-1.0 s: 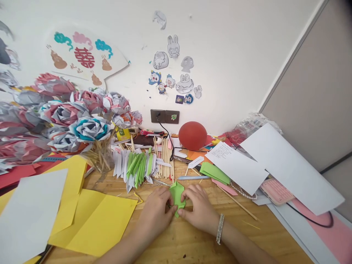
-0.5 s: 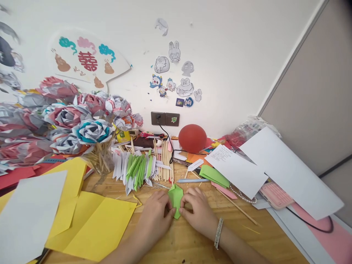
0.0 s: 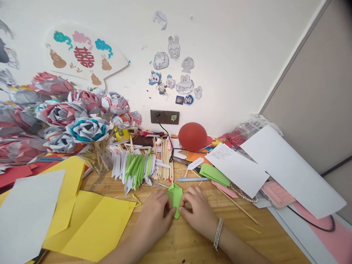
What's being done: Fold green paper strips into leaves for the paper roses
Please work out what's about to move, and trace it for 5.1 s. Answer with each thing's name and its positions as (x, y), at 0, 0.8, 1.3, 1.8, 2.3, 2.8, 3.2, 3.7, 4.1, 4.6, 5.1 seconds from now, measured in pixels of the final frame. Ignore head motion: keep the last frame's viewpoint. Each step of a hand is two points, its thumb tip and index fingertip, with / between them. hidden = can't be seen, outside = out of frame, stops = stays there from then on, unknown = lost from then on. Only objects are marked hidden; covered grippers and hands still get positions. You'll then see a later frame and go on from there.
green folded paper leaf: (175, 199) (173, 199) (174, 203) (177, 200) (176, 197) (176, 197) (176, 197) (175, 197) (175, 196) (176, 197) (179, 208)
left hand: (171, 207)/(170, 211) (167, 208)/(164, 210) (161, 195)/(172, 194) (166, 201)/(168, 208) (167, 201)/(166, 209) (167, 198)/(168, 203) (166, 198)/(166, 198) (168, 195)/(167, 198) (167, 195)/(165, 195) (164, 198)/(161, 198) (163, 210)/(167, 208)
right hand: (181, 208)/(182, 208) (178, 215)/(181, 205) (182, 215)/(181, 207) (186, 206)/(187, 207) (186, 202)/(187, 205) (188, 200)/(187, 202) (187, 198)/(187, 203) (184, 197)/(184, 199) (179, 198)/(185, 200) (187, 202)/(190, 198) (191, 209)/(192, 208)

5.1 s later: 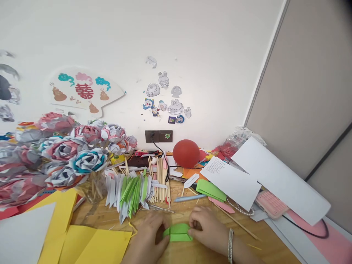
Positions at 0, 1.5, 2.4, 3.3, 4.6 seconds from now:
left hand: (162, 237)/(166, 235) (163, 234)/(169, 246) (168, 238)/(168, 246) (167, 234)/(169, 242) (163, 228)/(158, 238)
right hand: (191, 232)/(192, 231) (185, 226)/(195, 230) (182, 236)/(183, 241) (177, 240)/(178, 233) (189, 219)/(183, 224)

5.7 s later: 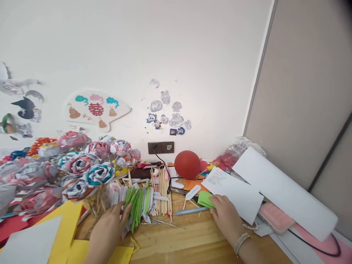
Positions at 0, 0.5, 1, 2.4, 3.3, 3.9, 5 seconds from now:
green folded paper leaf: (127, 201) (128, 200) hidden (115, 219) stops
green paper strip: (208, 199) (209, 201) (206, 200) (183, 250) (185, 249) stops
left hand: (125, 214)/(129, 206) (132, 208)/(130, 202) (140, 218)/(144, 200) unknown
right hand: (215, 207)/(208, 203) (215, 207)/(213, 204) (212, 203)/(209, 207) (187, 251)/(182, 248) (187, 248)/(183, 248) (187, 248)/(184, 248) (198, 247)/(197, 241)

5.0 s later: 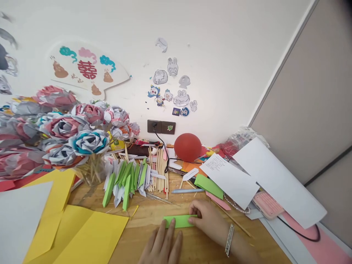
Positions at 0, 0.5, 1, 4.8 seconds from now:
right hand: (190, 222)/(190, 217) (190, 223)/(188, 218) (190, 218)/(188, 221) (185, 224)/(183, 216)

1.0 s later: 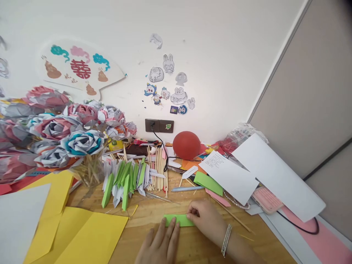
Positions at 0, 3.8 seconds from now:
right hand: (190, 216)/(187, 218) (184, 222)/(182, 214)

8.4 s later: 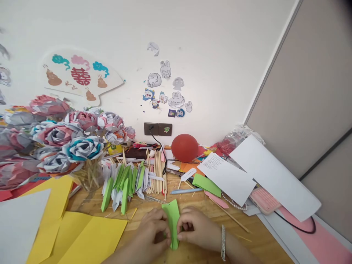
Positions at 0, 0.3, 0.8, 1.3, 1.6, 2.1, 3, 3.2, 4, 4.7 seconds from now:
green paper strip: (173, 222) (172, 222) (172, 222) (172, 219) (172, 219) stops
left hand: (168, 239)/(170, 243) (167, 235)/(169, 237) (172, 234)/(169, 236) (169, 234)/(169, 236) (173, 233)/(169, 235) (172, 231)/(169, 234) (173, 228)/(169, 233) (171, 227)/(167, 232) (169, 231)/(168, 234) (167, 228)/(166, 235)
right hand: (177, 241)/(178, 237) (177, 236)/(179, 237) (176, 235)/(177, 234) (176, 241)/(179, 236) (177, 235)/(179, 234) (177, 229)/(177, 229) (176, 230)/(175, 226) (173, 238)/(176, 230) (176, 229)/(176, 230) (174, 235)/(175, 229)

